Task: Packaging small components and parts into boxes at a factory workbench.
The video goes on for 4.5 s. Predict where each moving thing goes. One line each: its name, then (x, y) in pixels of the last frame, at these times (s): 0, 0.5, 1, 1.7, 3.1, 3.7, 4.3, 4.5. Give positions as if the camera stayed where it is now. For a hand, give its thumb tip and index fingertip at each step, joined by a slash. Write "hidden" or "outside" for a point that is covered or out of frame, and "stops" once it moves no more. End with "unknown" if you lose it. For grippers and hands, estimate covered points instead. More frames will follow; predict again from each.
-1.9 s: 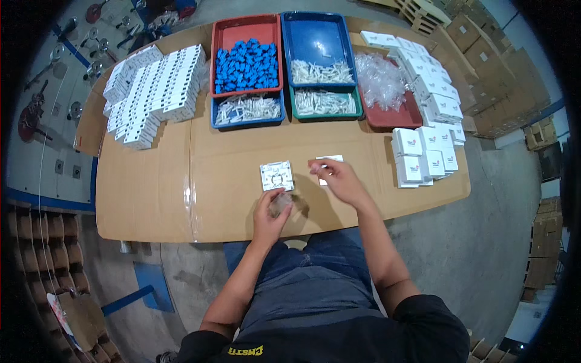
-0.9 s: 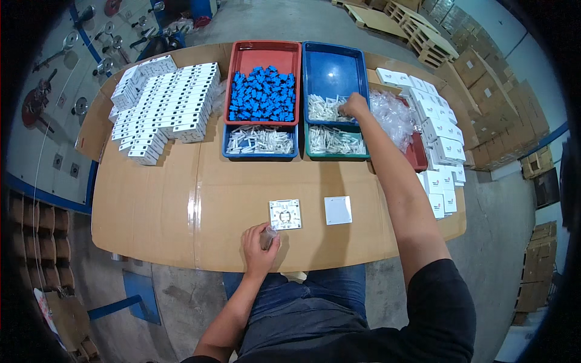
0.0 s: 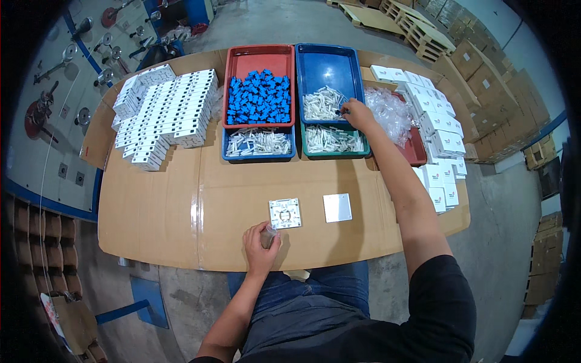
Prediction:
small clear plastic bag: (268, 236) (267, 235) (277, 234) (279, 237) (285, 240) (290, 245) (281, 245) (275, 240)
small white plastic part: (340, 112) (350, 109) (302, 200) (281, 225) hidden hidden hidden hidden
left hand: (277, 235)/(267, 224) (275, 234)/(266, 222) (269, 223)/(292, 217) (267, 228)/(288, 221) (274, 231)/(289, 227) (281, 237)/(296, 233) (270, 238)/(287, 232) (263, 232)/(281, 224)
right hand: (345, 115)/(342, 112) (351, 108)/(351, 105) (306, 200)/(304, 193) (288, 219)/(284, 218) (279, 227)/(285, 237) (345, 145)/(344, 142) (351, 137)/(353, 134) (347, 138)/(348, 131)

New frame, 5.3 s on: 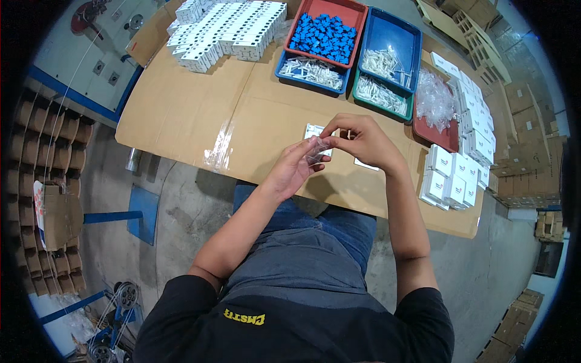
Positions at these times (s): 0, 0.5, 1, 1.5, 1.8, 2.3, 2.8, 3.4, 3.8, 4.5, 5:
small clear plastic bag: (316, 152) (315, 154) (313, 153) (291, 161) (297, 164) (298, 163) (299, 164) (296, 154) (302, 157) stops
small white plastic part: hidden hidden hidden hidden hidden hidden hidden (308, 130) (299, 147) hidden hidden
left hand: (310, 138)/(326, 139) (308, 139)/(325, 140) (306, 138)/(322, 142) (282, 148)/(300, 154) (288, 151)/(305, 158) (289, 151)/(307, 157) (289, 152)/(306, 158) (286, 143)/(304, 147) (291, 145)/(307, 148) (289, 145)/(305, 150) (293, 136)/(317, 150)
right hand: (327, 138)/(327, 136) (319, 133)/(318, 131) (311, 133)/(307, 141) (321, 84)/(317, 80) (320, 76)/(317, 74) (317, 76)/(314, 75) (315, 79)/(311, 73) (309, 131)/(309, 128) (306, 146)/(303, 142) (289, 142)/(298, 157) (304, 148)/(309, 153)

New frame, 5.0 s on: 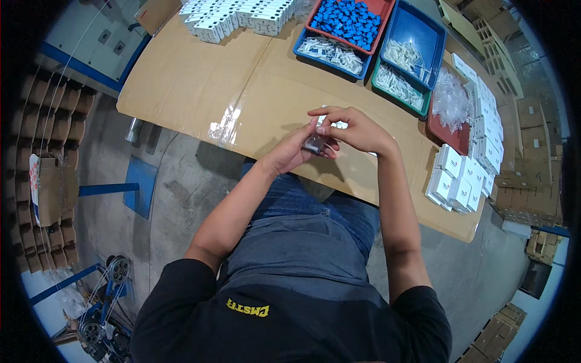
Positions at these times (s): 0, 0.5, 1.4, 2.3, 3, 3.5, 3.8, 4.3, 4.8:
small clear plastic bag: (315, 142) (315, 143) (315, 155) (316, 143) stops
small white plastic part: hidden hidden (417, 72) (322, 133) hidden hidden hidden hidden hidden
left hand: (310, 116)/(333, 134) (309, 125)/(333, 142) (309, 143)/(329, 157) (309, 132)/(326, 139) (310, 131)/(325, 138) (309, 130)/(322, 138) (307, 128)/(328, 140) stops
right hand: (321, 130)/(325, 136) (339, 109)/(336, 108) (415, 72)/(416, 68) (327, 135)/(326, 128) (314, 131)/(319, 130) (316, 127)/(311, 129) (355, 107)/(352, 109) (409, 90)/(409, 87) (415, 87)/(414, 87)

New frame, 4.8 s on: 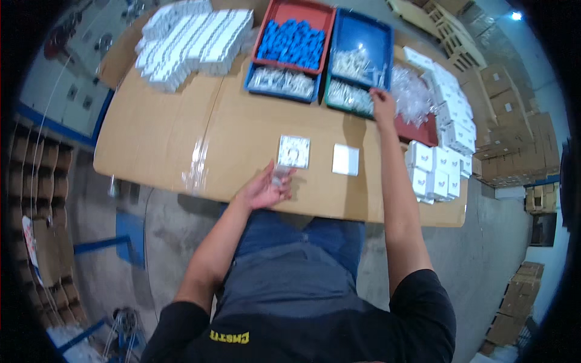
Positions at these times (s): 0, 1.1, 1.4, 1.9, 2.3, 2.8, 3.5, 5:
small white plastic part: (372, 93) (278, 158) hidden hidden hidden hidden hidden hidden
small white plastic part: hidden hidden hidden hidden hidden hidden (297, 78) (290, 165)
left hand: (271, 159)/(296, 169) (272, 159)/(289, 167) (273, 159)/(288, 167) (273, 158)/(289, 168) (273, 156)/(298, 164) (274, 156)/(298, 163) (276, 162)/(298, 171) (287, 171)/(296, 171)
right hand: (371, 92)/(370, 92) (278, 159)/(281, 161) (274, 160)/(274, 166) (276, 159)/(274, 164) (288, 140)/(287, 145) (290, 123)/(290, 125) (300, 81)/(301, 79) (296, 173)/(295, 170)

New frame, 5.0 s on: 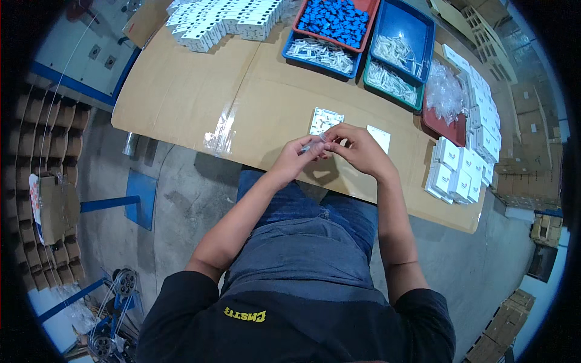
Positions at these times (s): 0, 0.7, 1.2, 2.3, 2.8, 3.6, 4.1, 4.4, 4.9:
small clear plastic bag: (314, 143) (324, 144) (327, 141) (326, 143) (325, 146) (323, 149) (324, 169) (327, 142) (323, 128)
left hand: (319, 143)/(327, 145) (316, 136)/(324, 140) (318, 139)/(319, 133) (319, 139)/(319, 135) (320, 143)/(319, 140) (319, 143)/(319, 141) (322, 164)/(318, 151) (323, 144)/(319, 129) (320, 129)/(317, 119)
right hand: (328, 147)/(327, 144) (338, 143)/(336, 136) (336, 144)/(336, 138) (337, 141)/(335, 140) (333, 141)/(332, 139) (327, 146)/(326, 143) (330, 158)/(325, 156) (335, 143)/(330, 138) (334, 132)/(334, 128)

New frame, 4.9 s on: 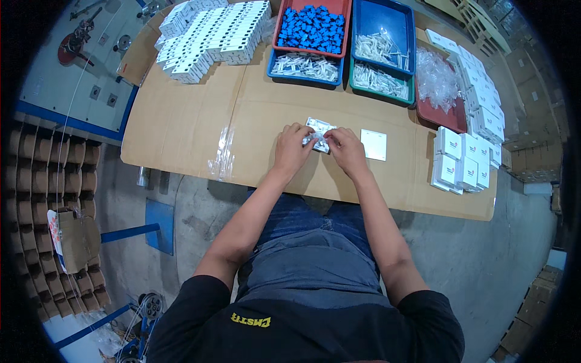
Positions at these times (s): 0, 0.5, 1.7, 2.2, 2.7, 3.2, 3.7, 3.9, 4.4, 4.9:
left hand: (314, 141)/(310, 132) (311, 133)/(308, 127) (310, 142)/(310, 136) (313, 138)/(308, 126) (313, 134)/(306, 125) (312, 134)/(304, 125) (315, 136)/(307, 124) (316, 134)/(306, 124) (317, 143)/(301, 115) (316, 152)/(304, 121)
right hand: (328, 141)/(328, 137) (326, 139)/(326, 134) (325, 137)/(327, 135) (330, 133)/(331, 131) (331, 140)/(330, 138) (329, 147)/(329, 143) (333, 144)/(332, 137) (332, 143)/(330, 136) (341, 130)/(339, 127) (336, 53)/(335, 50)

